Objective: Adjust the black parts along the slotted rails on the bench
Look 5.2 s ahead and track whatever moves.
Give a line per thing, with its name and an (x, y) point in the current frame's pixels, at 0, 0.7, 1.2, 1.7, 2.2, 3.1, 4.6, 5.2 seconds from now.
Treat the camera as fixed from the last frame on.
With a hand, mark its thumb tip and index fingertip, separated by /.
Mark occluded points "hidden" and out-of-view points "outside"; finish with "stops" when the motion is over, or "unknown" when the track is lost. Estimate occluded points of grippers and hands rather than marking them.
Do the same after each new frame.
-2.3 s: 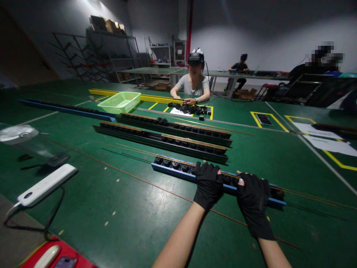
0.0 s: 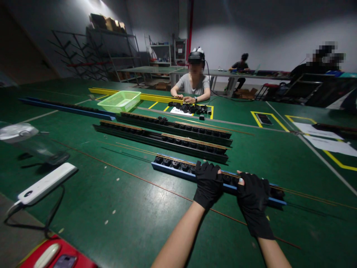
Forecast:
right hand: (241, 181)/(239, 174) (241, 181)/(239, 174) (242, 181)/(239, 174) (241, 181)/(239, 174) (241, 181)/(239, 174) (241, 181)/(239, 174) (240, 181)/(242, 168) (234, 180)/(232, 170)

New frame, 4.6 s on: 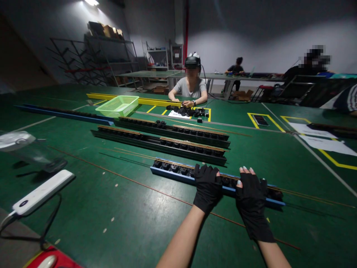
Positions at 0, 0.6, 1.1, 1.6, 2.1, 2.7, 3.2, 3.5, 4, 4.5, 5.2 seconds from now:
right hand: (239, 183)/(240, 170) (233, 182)/(231, 172) (234, 182)/(231, 171) (235, 181)/(231, 170) (234, 181)/(231, 169) (233, 180)/(231, 169) (233, 181)/(228, 170) unknown

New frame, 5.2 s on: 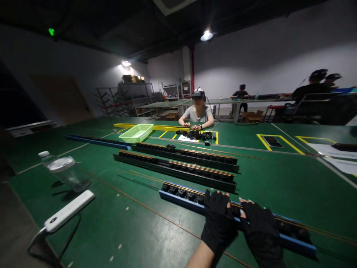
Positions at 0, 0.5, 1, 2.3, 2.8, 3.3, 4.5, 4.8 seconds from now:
left hand: (224, 205)/(229, 197) (230, 205)/(229, 198) (228, 204)/(229, 197) (230, 206)/(229, 194) (228, 205)/(229, 193) (231, 209)/(230, 196) (220, 197)/(220, 189) (220, 197)/(221, 189)

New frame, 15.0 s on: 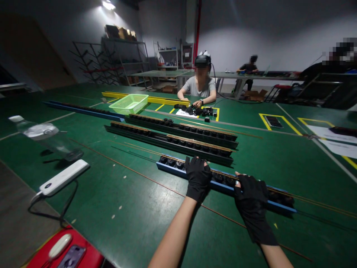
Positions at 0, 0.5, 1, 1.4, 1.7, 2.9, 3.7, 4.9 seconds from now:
left hand: (203, 164)/(206, 165) (203, 164)/(206, 165) (204, 163)/(206, 165) (198, 159)/(202, 160) (195, 159)/(198, 162) (195, 159)/(198, 162) (185, 156)/(188, 160) (180, 156)/(183, 158)

